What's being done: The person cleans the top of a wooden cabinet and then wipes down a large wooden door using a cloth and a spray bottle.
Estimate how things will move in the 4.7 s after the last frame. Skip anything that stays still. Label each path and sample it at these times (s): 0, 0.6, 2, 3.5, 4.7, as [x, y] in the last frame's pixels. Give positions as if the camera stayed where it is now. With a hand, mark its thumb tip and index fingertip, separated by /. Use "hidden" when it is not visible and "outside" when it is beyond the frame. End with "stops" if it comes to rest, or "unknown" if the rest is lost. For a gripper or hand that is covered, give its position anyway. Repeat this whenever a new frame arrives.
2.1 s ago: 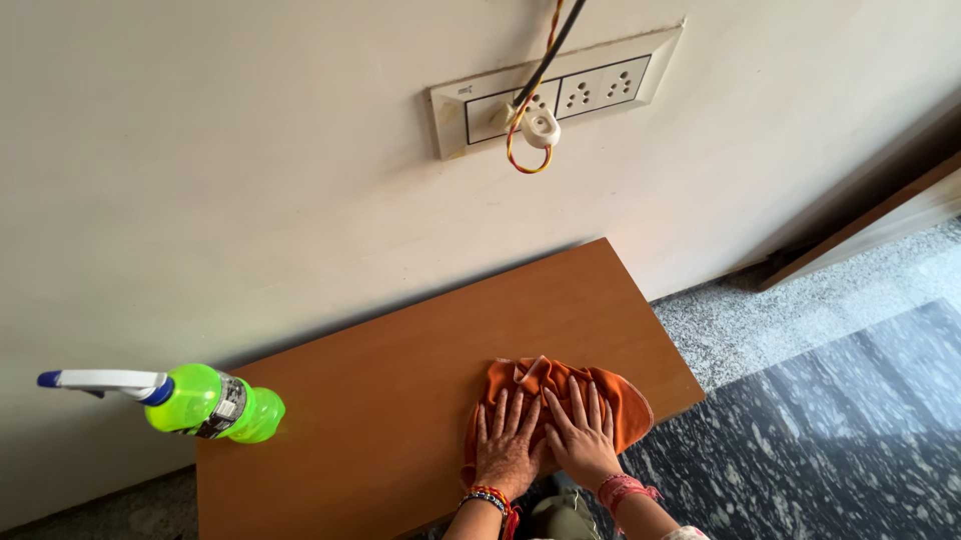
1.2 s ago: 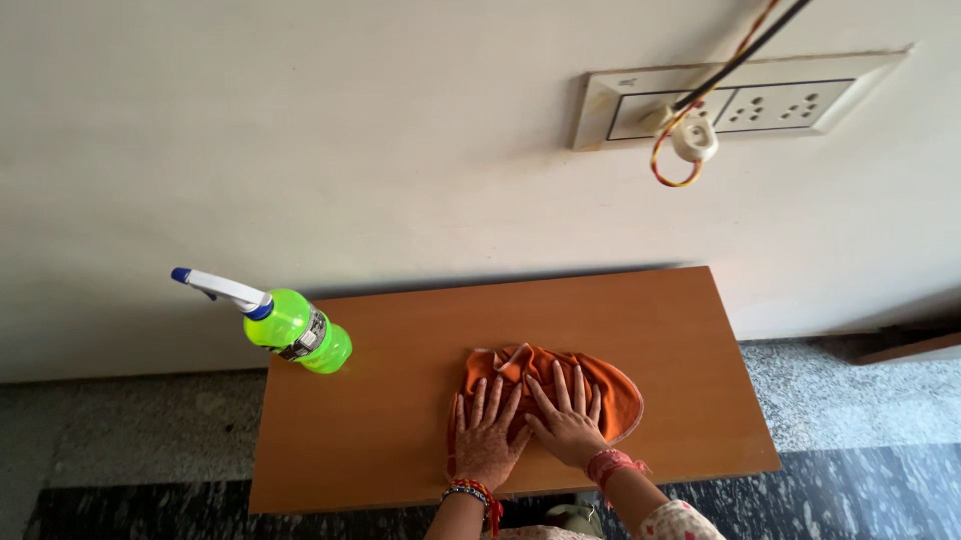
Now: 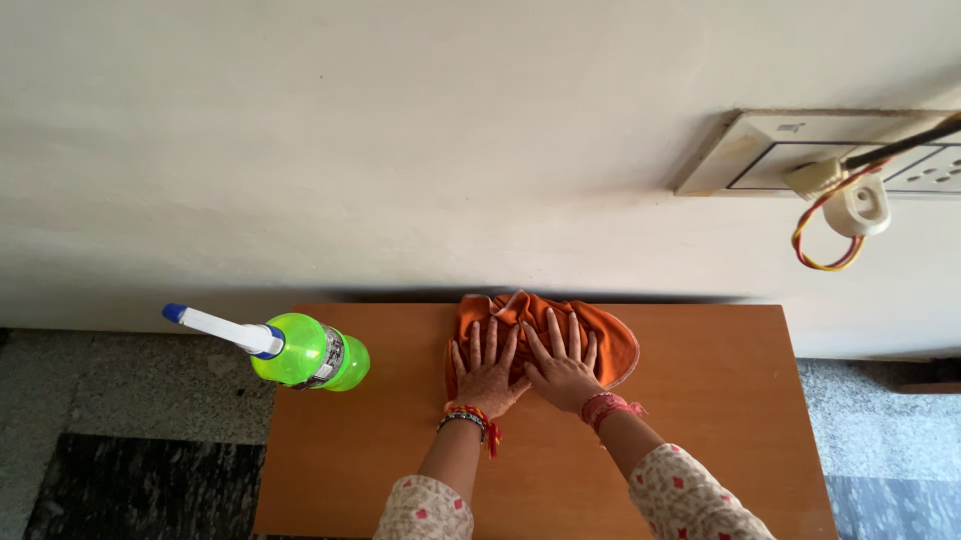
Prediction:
orange cloth: [538, 341] [562, 381] [543, 471] [532, 373] [646, 463]
left hand: [539, 380]/[515, 327] [567, 435]/[543, 370] [528, 533]/[527, 451] [526, 425]/[509, 356] [632, 515]/[616, 441]
right hand: [527, 368]/[527, 324] [556, 425]/[555, 370] [521, 512]/[539, 454] [515, 412]/[522, 357] [631, 508]/[640, 447]

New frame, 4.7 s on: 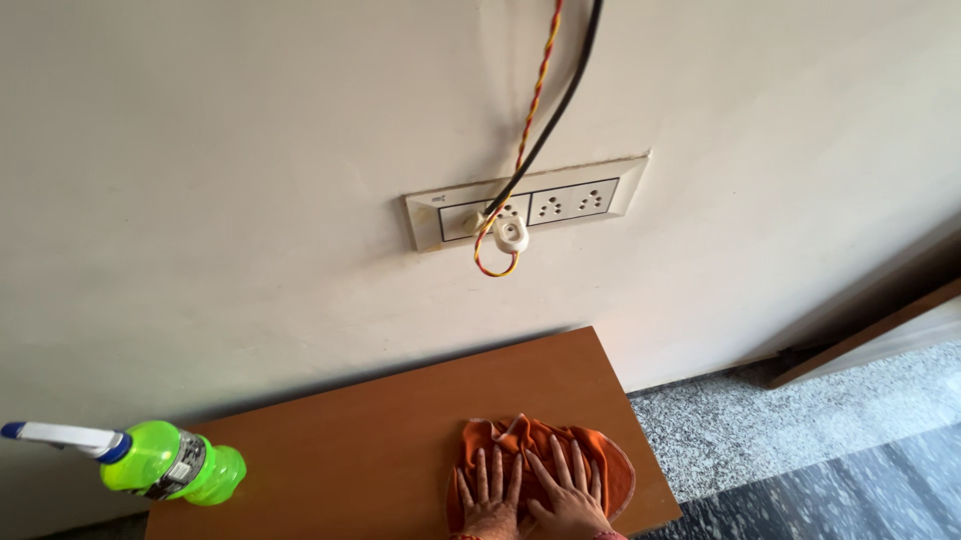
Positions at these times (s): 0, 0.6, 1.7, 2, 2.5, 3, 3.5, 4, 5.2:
orange cloth: [541, 465] [554, 462] [569, 365] [568, 387] [581, 462] [548, 511] [482, 531] outside [545, 512]
left hand: [540, 517]/[516, 455] [538, 517]/[531, 449] [583, 406]/[560, 360] [584, 430]/[570, 382] [582, 506]/[582, 451] outside/[545, 508] outside/[475, 527] outside outside/[518, 513]
right hand: [532, 508]/[531, 451] [540, 505]/[547, 448] [574, 395]/[572, 350] [577, 417]/[581, 374] [577, 494]/[595, 448] outside/[561, 507] outside/[487, 523] outside outside/[536, 517]

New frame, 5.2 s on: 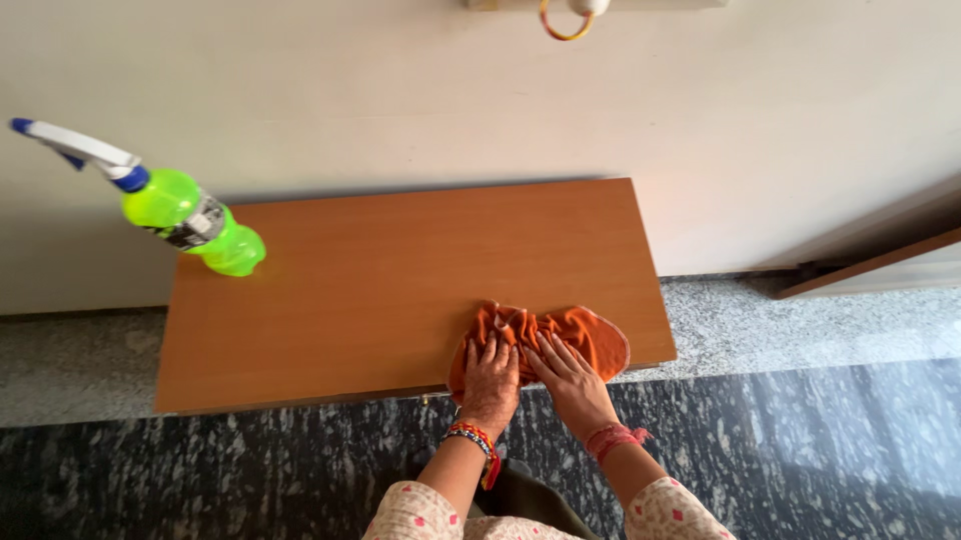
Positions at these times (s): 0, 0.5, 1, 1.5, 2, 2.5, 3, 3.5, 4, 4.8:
orange cloth: [538, 345] [590, 330] [608, 326] [565, 338] [427, 359] [314, 374] [243, 386] [266, 385] [384, 368] [552, 353]
left hand: [510, 373]/[510, 345] [584, 355]/[584, 325] [597, 357]/[604, 331] [546, 399]/[536, 345] [401, 411]/[400, 370] [284, 424]/[280, 388] [221, 433]/[215, 402] [249, 430]/[242, 397] [360, 406]/[363, 380] [519, 381]/[526, 360]
right hand: [559, 380]/[529, 344] [618, 365]/[602, 332] [643, 363]/[623, 336] [552, 387]/[550, 348] [415, 408]/[410, 375] [303, 424]/[291, 393] [241, 428]/[218, 401] [270, 428]/[247, 407] [390, 414]/[371, 391] [558, 395]/[541, 371]

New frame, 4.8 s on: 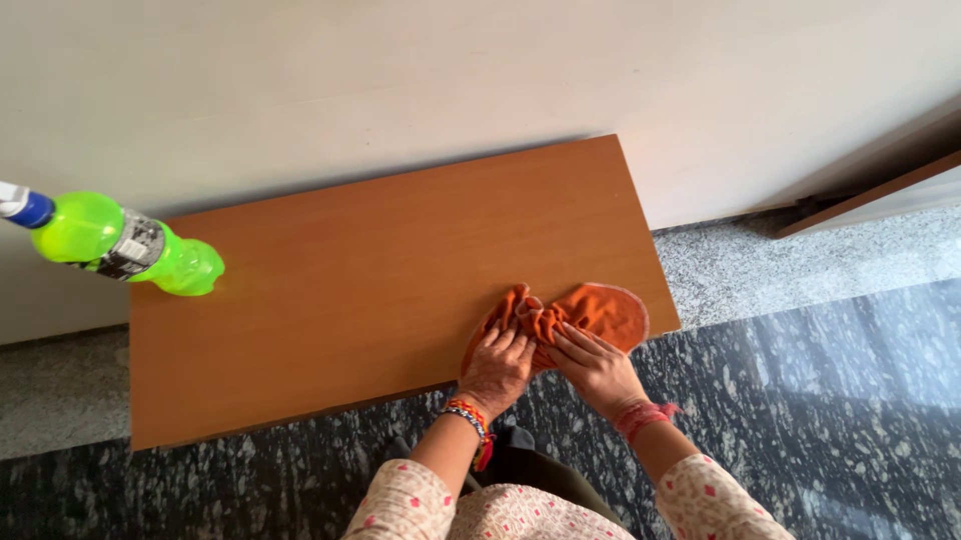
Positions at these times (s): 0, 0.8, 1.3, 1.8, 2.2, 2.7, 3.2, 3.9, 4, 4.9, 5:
orange cloth: [559, 324] [613, 311] [598, 308] [472, 324] [354, 348] [296, 356] [353, 321] [376, 255] [379, 248] [461, 256] [462, 267]
left hand: [527, 356]/[532, 333] [615, 338]/[619, 314] [580, 372]/[566, 308] [459, 390]/[433, 329] [341, 413]/[308, 360] [286, 405]/[255, 360] [344, 360]/[322, 310] [372, 289]/[349, 247] [373, 282]/[352, 240] [450, 293]/[435, 248] [449, 307]/[434, 259]
right hand: [569, 366]/[550, 344] [644, 353]/[635, 331] [587, 362]/[585, 309] [459, 378]/[452, 323] [341, 402]/[329, 347] [281, 401]/[272, 349] [354, 349]/[358, 300] [373, 281]/[368, 237] [378, 277]/[372, 232] [454, 287]/[455, 239] [453, 299]/[455, 250]

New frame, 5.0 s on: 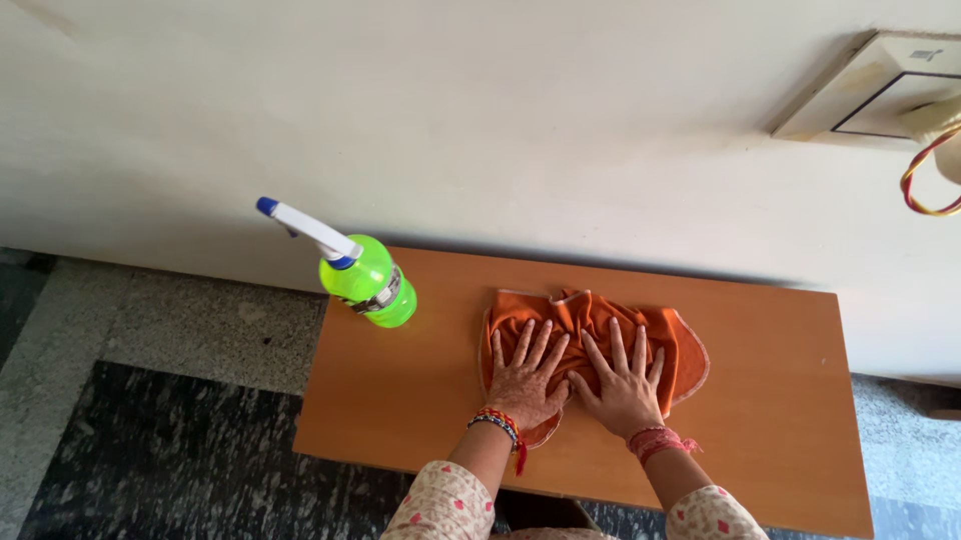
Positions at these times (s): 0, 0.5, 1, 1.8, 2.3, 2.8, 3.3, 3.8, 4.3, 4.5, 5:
orange cloth: [589, 351] [506, 406] [407, 410] [417, 392] [410, 385] [420, 388] [431, 388] [426, 377] [431, 371] [427, 368] [405, 361]
green spray bottle: [365, 279] [365, 279] [365, 279] [334, 282] [304, 279] [351, 287] [449, 320] [623, 427] [676, 478] [653, 502] outside
left hand: [567, 387]/[564, 335] [477, 450]/[477, 389] [379, 455]/[376, 399] [386, 429]/[379, 381] [373, 421]/[365, 374] [382, 422]/[376, 378] [392, 420]/[385, 373] [401, 407]/[384, 362] [439, 391]/[394, 348] [433, 391]/[391, 346] [394, 382]/[380, 344]
right hand: [571, 379]/[585, 332] [485, 437]/[499, 385] [386, 435]/[414, 378] [293, 273]/[318, 216] [229, 240]/[251, 199] [307, 242]/[305, 205] [392, 265]/[396, 255] [607, 317]/[576, 329] [603, 388]/[601, 377] [590, 396]/[588, 409] [569, 423]/[577, 441]

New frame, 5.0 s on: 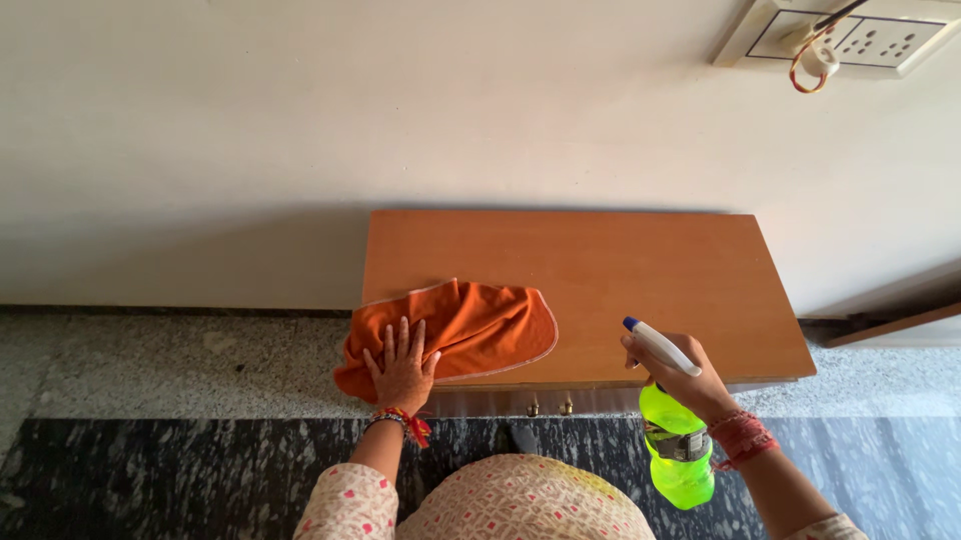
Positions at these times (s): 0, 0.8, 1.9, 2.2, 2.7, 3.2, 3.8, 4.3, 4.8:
orange cloth: [446, 333] [310, 302] [399, 282] [410, 301] [411, 261] [502, 253] [576, 310] [487, 284] [420, 303]
green spray bottle: [676, 429] [624, 432] [651, 436] [655, 425] [655, 403] [682, 386] [687, 408] [675, 417] [650, 420]
left hand: [438, 352]/[421, 320] [257, 303]/[275, 278] [394, 272]/[391, 252] [454, 311]/[414, 277] [464, 252]/[418, 228] [551, 262]/[517, 222] [604, 361]/[616, 306] [524, 324]/[519, 274] [461, 336]/[450, 283]
right hand: [628, 342]/[629, 362] [560, 364]/[585, 378] [602, 363]/[618, 376] [613, 357]/[623, 365] [630, 341]/[632, 345] [666, 330]/[665, 329] [677, 345]/[676, 347] [663, 350]/[660, 352] [631, 356]/[633, 357]

